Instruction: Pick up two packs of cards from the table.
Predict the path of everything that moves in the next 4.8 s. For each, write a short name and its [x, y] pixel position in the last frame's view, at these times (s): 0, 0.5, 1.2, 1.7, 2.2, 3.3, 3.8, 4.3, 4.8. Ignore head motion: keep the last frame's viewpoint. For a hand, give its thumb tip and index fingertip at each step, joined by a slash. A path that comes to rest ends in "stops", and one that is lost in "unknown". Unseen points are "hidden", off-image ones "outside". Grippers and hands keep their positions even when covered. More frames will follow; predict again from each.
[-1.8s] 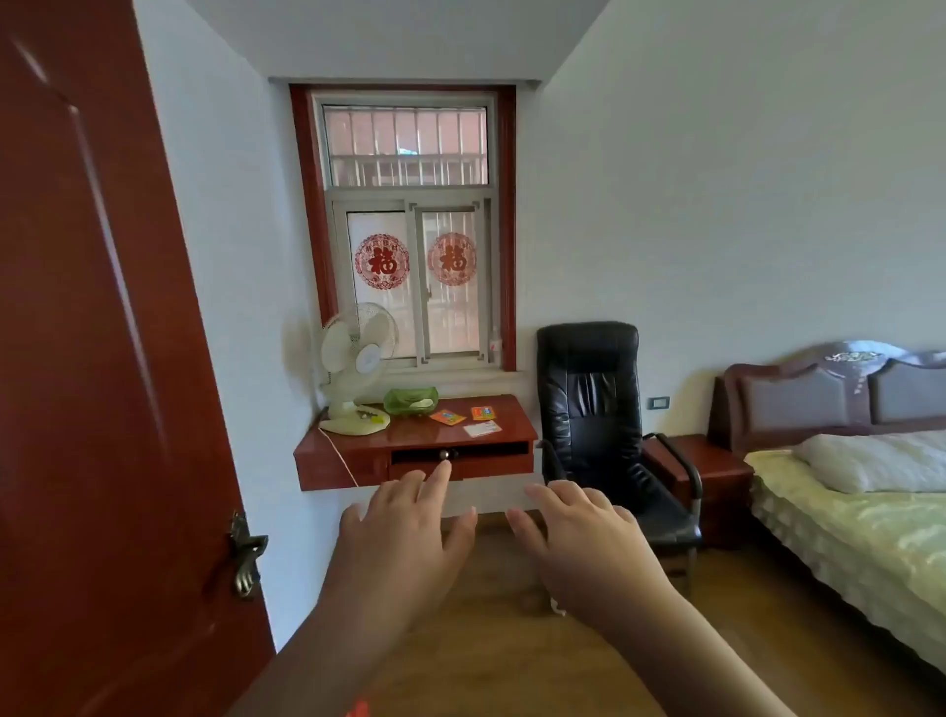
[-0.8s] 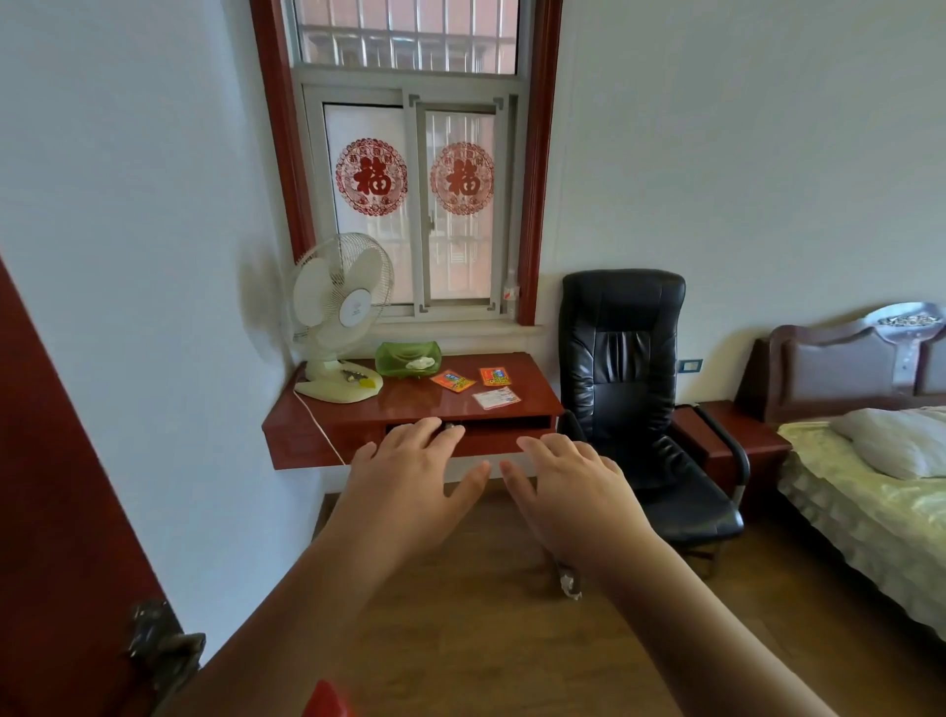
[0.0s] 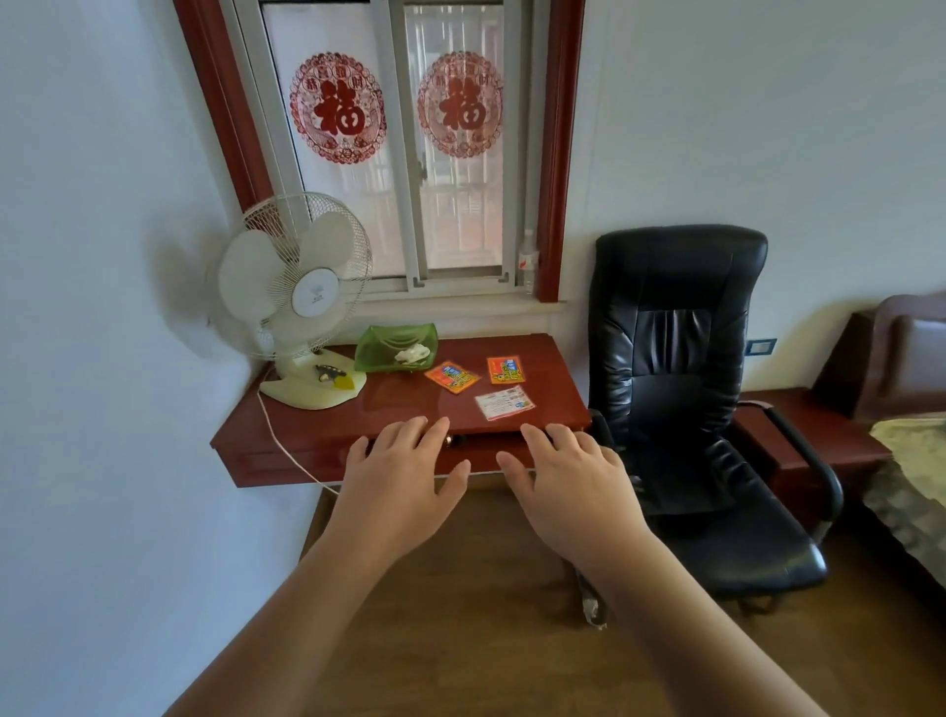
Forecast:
orange packet with cartoon print: [506, 370] [506, 370] [506, 370] [506, 370] [506, 370] [508, 377] [506, 389] [502, 414] [505, 415]
left hand: [463, 455]/[444, 408] [448, 378]/[438, 359] [468, 376]/[462, 367] [464, 378]/[457, 375] [462, 387]/[461, 383] [456, 394]/[457, 389] [458, 388]/[430, 389] [457, 389]/[432, 393] [460, 386]/[440, 391]
right hand: [501, 452]/[525, 423] [459, 382]/[478, 361] [495, 376]/[504, 366] [497, 390]/[500, 378] [493, 384]/[498, 372] [506, 369]/[518, 372] [507, 381]/[501, 380] [501, 408]/[493, 393] [502, 406]/[501, 400]

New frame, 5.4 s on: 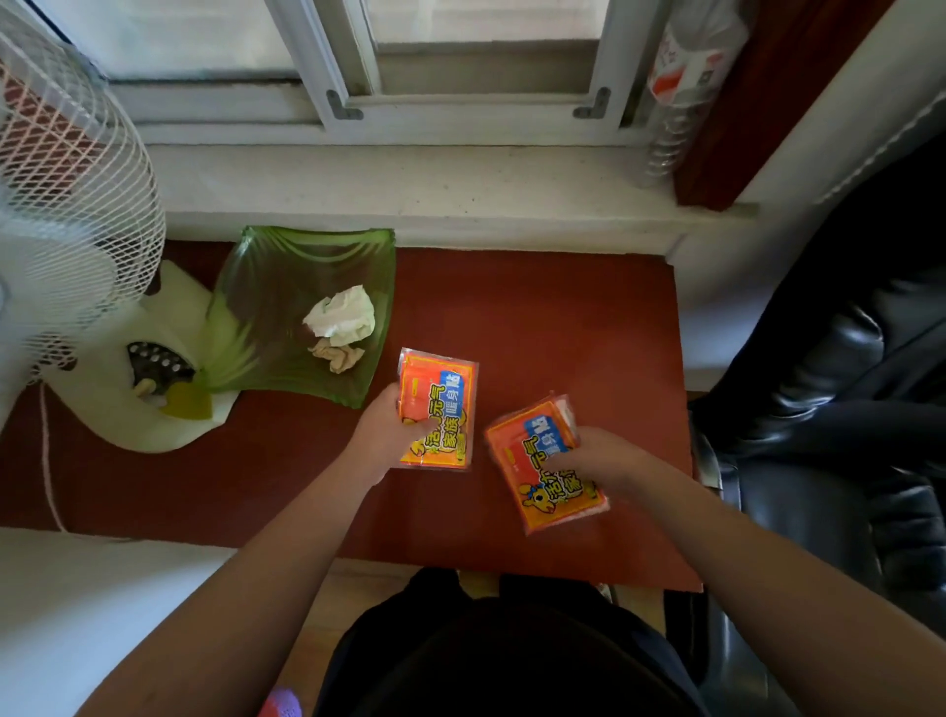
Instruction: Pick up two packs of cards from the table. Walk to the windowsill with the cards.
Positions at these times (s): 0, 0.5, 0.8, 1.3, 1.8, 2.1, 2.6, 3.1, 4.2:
orange packet with cartoon print: [438, 409] [448, 428] [500, 463] outside outside outside hidden hidden hidden
orange packet with cartoon print: [545, 464] [557, 476] [618, 558] outside outside outside hidden hidden hidden
left hand: [436, 428]/[424, 400] [444, 431]/[446, 405] [495, 446]/[510, 428] outside outside outside unknown
right hand: [542, 468]/[538, 458] [558, 485]/[562, 469] [620, 571]/[630, 555] outside outside outside unknown

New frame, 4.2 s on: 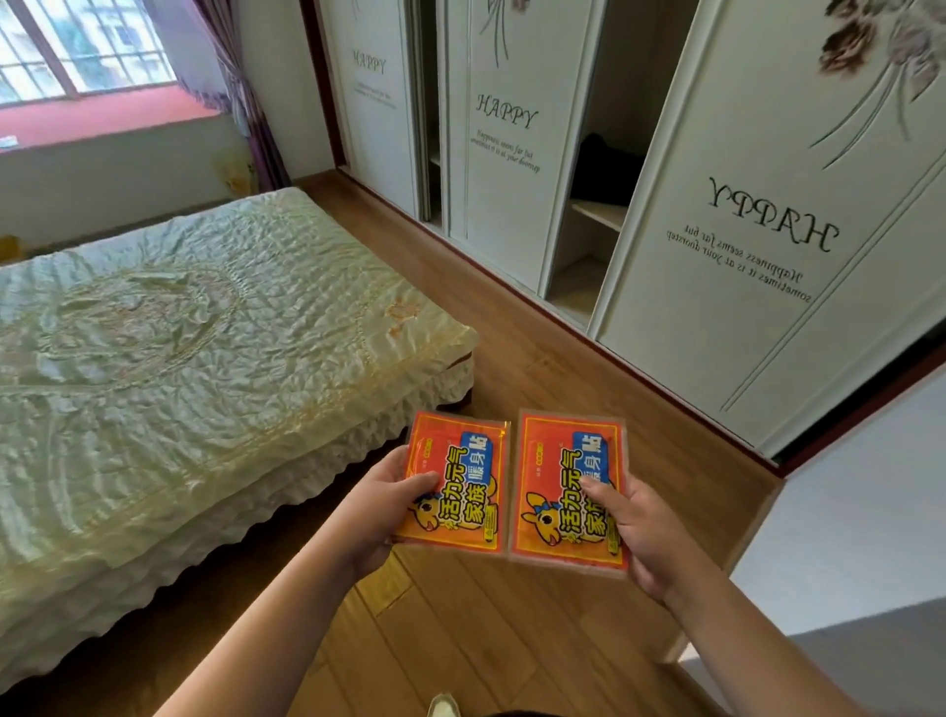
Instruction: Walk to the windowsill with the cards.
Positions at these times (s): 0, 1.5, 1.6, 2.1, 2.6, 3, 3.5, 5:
orange packet with cartoon print: [457, 482] [545, 218] [536, 203] [536, 181] [526, 153] [484, 136] [447, 123] [327, 97]
orange packet with cartoon print: [569, 491] [599, 230] [589, 217] [582, 188] [569, 160] [520, 142] [479, 123] [356, 92]
left hand: [441, 472]/[443, 451] [539, 213]/[538, 203] [530, 200]/[529, 188] [530, 176]/[529, 172] [522, 149]/[518, 147] [482, 130]/[475, 133] [443, 120]/[438, 118] [323, 95]/[319, 94]
right hand: [577, 480]/[566, 468] [604, 220]/[599, 222] [594, 208]/[589, 210] [585, 180]/[581, 184] [570, 154]/[566, 157] [521, 135]/[517, 138] [479, 117]/[474, 121] [355, 87]/[353, 92]

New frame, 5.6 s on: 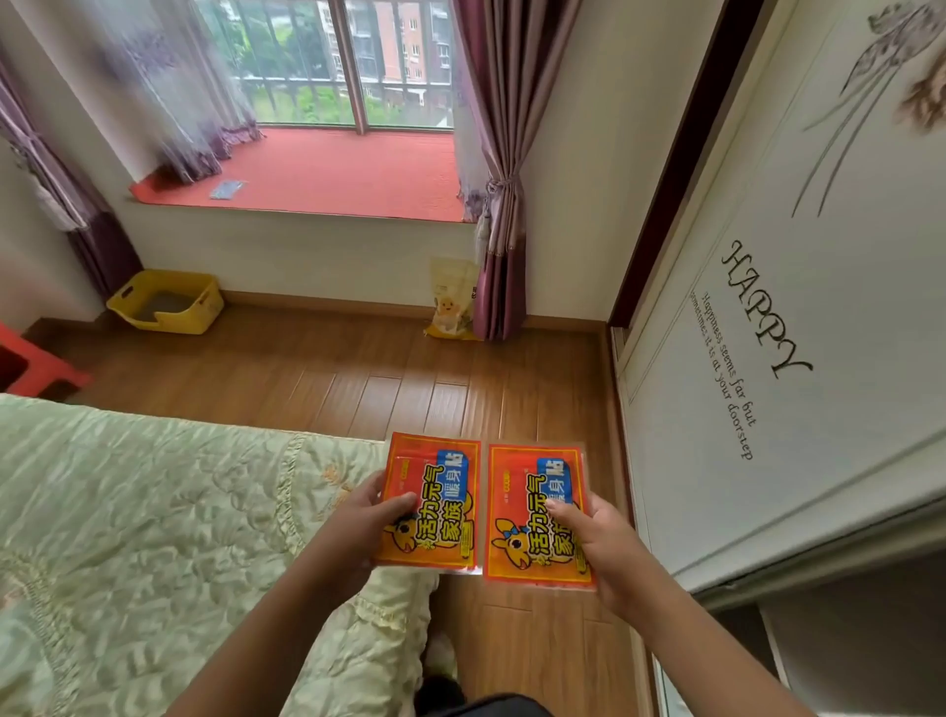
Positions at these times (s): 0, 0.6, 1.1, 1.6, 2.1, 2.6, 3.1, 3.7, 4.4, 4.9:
orange packet with cartoon print: [430, 503] [427, 353] [418, 286] [402, 212] [326, 202] [265, 179] [222, 139] [150, 127] [137, 118] [150, 110]
orange packet with cartoon print: [538, 514] [501, 344] [484, 276] [459, 216] [374, 189] [312, 168] [263, 128] [195, 124] [176, 120] [179, 108]
left hand: [418, 500]/[420, 475] [419, 347]/[418, 338] [409, 283]/[408, 278] [396, 208]/[392, 208] [318, 198]/[315, 198] [259, 175]/[255, 178] [215, 137]/[212, 135] [141, 125]/[141, 119] [125, 114]/[129, 112] [141, 107]/[145, 106]
right hand: [544, 501]/[536, 493] [503, 331]/[502, 331] [485, 267]/[483, 270] [460, 207]/[457, 212] [373, 182]/[370, 183] [311, 160]/[309, 163] [262, 123]/[258, 124] [193, 119]/[190, 119] [173, 117]/[171, 118] [174, 104]/[172, 106]

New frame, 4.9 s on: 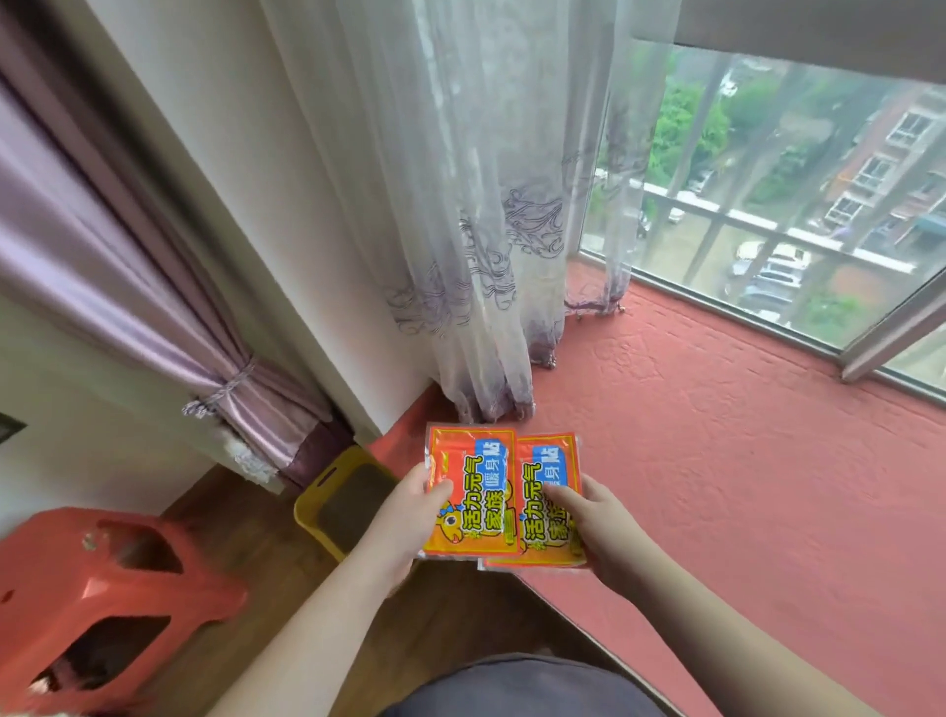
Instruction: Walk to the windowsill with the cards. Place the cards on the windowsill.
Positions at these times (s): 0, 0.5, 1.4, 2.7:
orange packet with cartoon print: [470, 492] [515, 452] [536, 501] [538, 497]
left hand: [453, 476]/[462, 469] [503, 438]/[507, 423] [512, 477]/[519, 475] [527, 468]/[516, 462]
right hand: [538, 486]/[530, 475] [525, 436]/[522, 429] [563, 519]/[563, 508] [569, 510]/[574, 510]

